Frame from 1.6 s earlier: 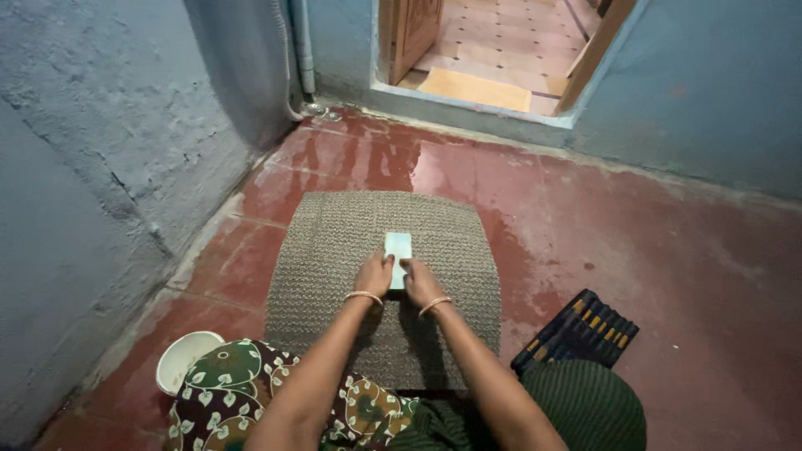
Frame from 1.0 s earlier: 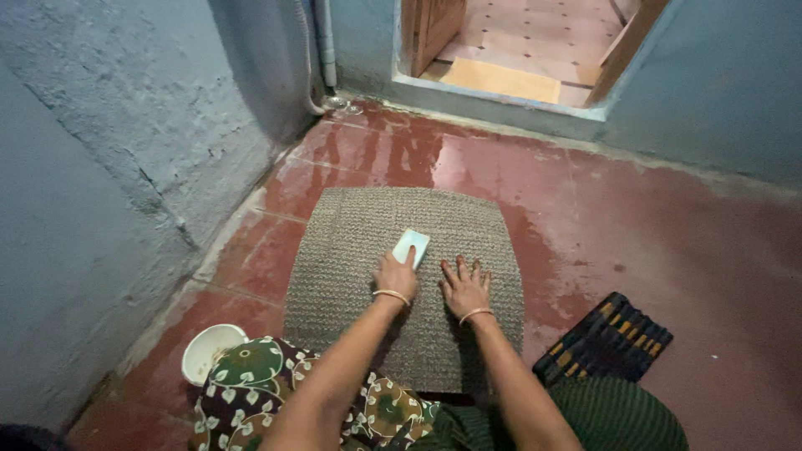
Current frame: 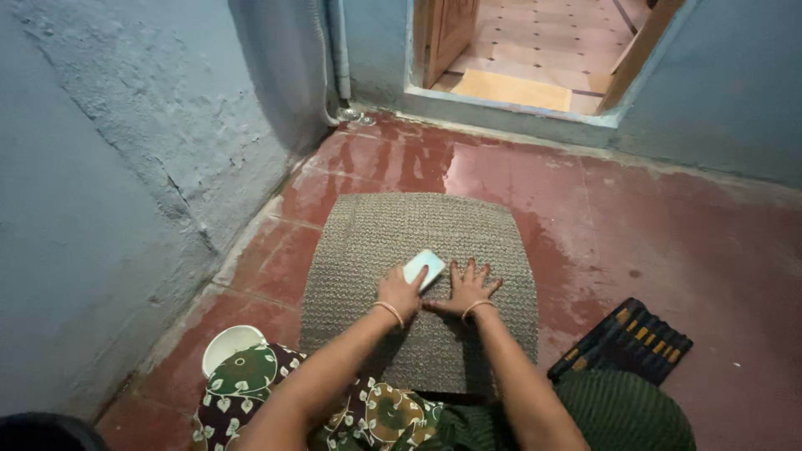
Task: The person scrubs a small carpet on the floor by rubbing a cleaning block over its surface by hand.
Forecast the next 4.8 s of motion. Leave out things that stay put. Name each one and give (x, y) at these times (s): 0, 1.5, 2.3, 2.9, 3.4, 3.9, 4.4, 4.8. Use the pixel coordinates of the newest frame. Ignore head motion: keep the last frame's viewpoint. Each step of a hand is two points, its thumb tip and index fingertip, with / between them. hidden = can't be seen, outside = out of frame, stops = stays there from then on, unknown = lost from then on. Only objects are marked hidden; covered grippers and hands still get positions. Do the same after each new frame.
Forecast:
pale blue-white scrub brush: (420, 273) (424, 255) (429, 250) (439, 238) (366, 219) (448, 233) (380, 212) (419, 232)
left hand: (417, 294)/(425, 264) (410, 270)/(418, 250) (425, 263)/(429, 248) (430, 248)/(430, 240) (378, 234)/(374, 219) (444, 244)/(449, 238) (391, 223)/(382, 215) (419, 247)/(421, 231)

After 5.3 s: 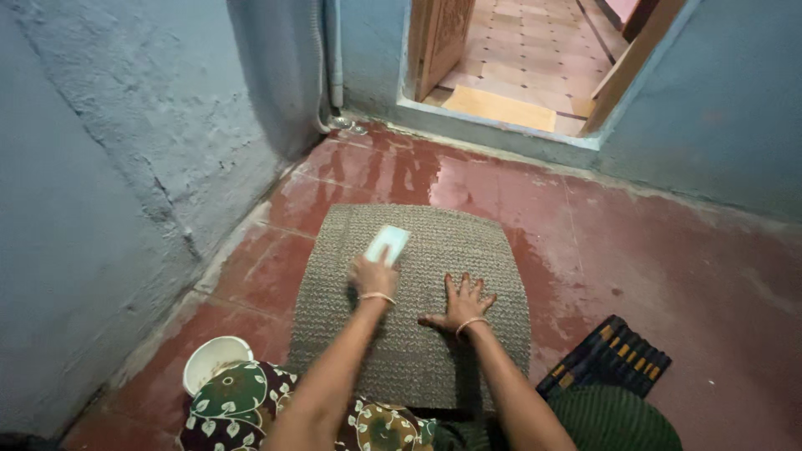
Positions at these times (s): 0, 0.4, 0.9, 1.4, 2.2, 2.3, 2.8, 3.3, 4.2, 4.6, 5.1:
pale blue-white scrub brush: (383, 249) (414, 264) (403, 258) (421, 270) (506, 270) (458, 266) (535, 287) (480, 280) (498, 248) (428, 243) (509, 234)
left hand: (394, 265)/(387, 250) (411, 280)/(415, 263) (413, 274)/(400, 257) (406, 294)/(405, 269) (418, 297)/(402, 270) (418, 296)/(401, 270) (416, 296)/(399, 268) (415, 295)/(400, 267) (416, 286)/(405, 259) stops
right hand: (422, 323)/(449, 276) (422, 321)/(452, 274) (435, 300)/(448, 269) (410, 293)/(425, 262) (487, 284)/(503, 265) (451, 291)/(460, 267) (512, 294)/(529, 280) (472, 296)/(482, 276) (496, 265)/(497, 247) (441, 258)/(438, 236) (502, 239)/(511, 229)

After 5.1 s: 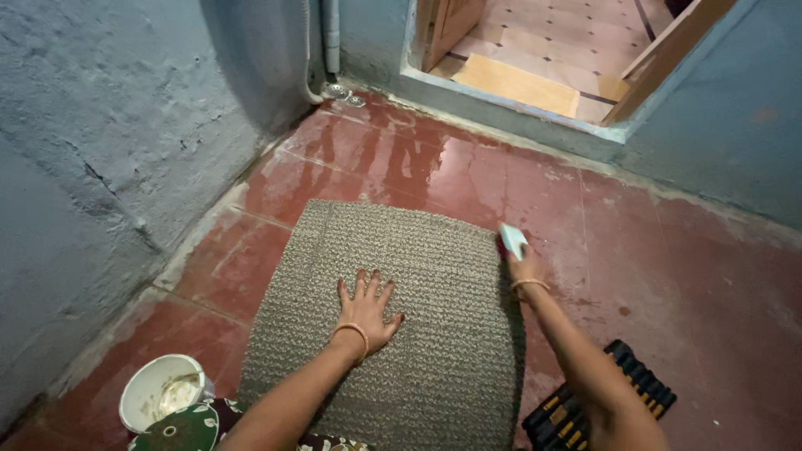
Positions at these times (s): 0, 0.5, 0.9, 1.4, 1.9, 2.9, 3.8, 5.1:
pale blue-white scrub brush: (515, 244) (414, 236) (522, 240) (418, 231) (484, 230) (470, 312) (561, 342) (432, 295)
left hand: (398, 315)/(389, 281) (399, 314)/(389, 281) (399, 316)/(388, 284) (395, 313)/(386, 284) (393, 311)/(383, 284) (401, 357)/(389, 306) (383, 369)/(381, 313) (401, 329)/(367, 285)
right hand: (506, 251)/(518, 238) (423, 253)/(420, 233) (509, 235)/(526, 234) (423, 248)/(422, 227) (482, 247)/(491, 230) (485, 332)/(478, 304) (563, 376)/(549, 326) (448, 321)/(436, 293)

